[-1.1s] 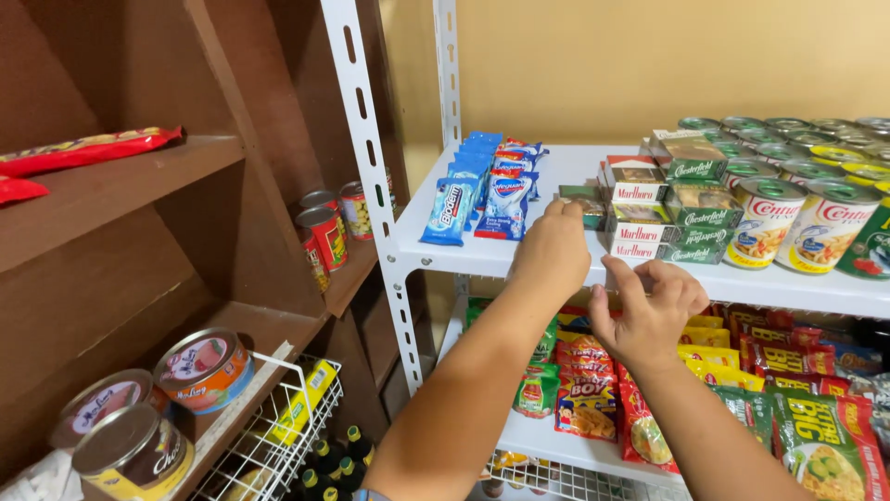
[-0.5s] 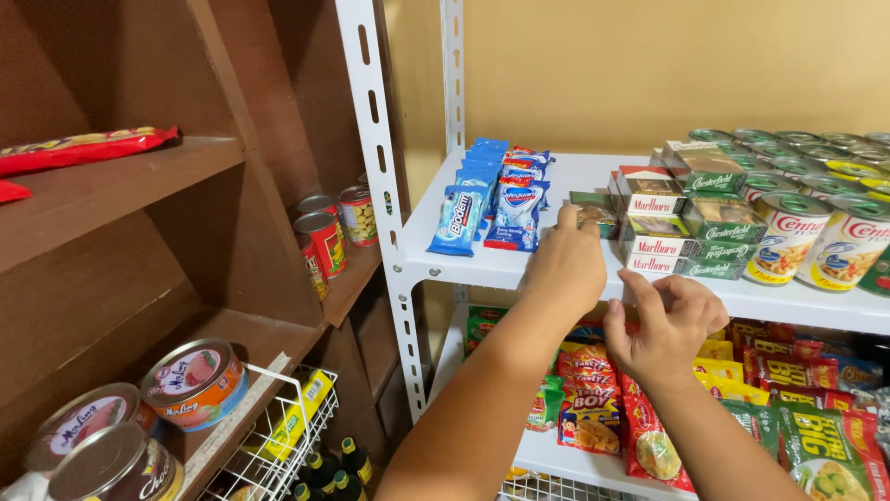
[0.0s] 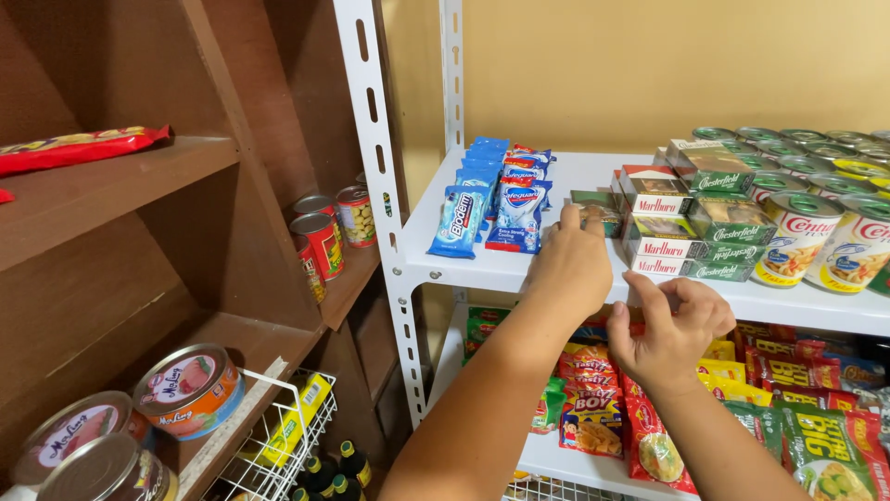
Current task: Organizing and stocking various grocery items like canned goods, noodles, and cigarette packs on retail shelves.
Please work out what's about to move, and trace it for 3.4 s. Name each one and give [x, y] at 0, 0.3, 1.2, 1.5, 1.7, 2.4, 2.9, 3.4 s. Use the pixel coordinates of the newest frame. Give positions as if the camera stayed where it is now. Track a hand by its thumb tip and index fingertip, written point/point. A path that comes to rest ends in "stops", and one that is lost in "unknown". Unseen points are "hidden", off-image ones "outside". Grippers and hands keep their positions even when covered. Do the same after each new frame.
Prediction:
green cigarette pack: [595, 212] [596, 211] [597, 209] [598, 209] [597, 209] [597, 206] [608, 205] [633, 217]
left hand: [594, 252]/[589, 217] [592, 253]/[588, 211] [594, 261]/[593, 237] [597, 259]/[589, 236] [598, 266]/[592, 236] [601, 260]/[590, 227] [603, 247]/[600, 209] [613, 336]/[618, 292]
right hand: [621, 304]/[630, 280] [621, 304]/[630, 279] [621, 307]/[631, 279] [622, 307]/[634, 281] [622, 306]/[633, 279] [623, 304]/[634, 279] [628, 305]/[640, 279] [629, 367]/[637, 325]

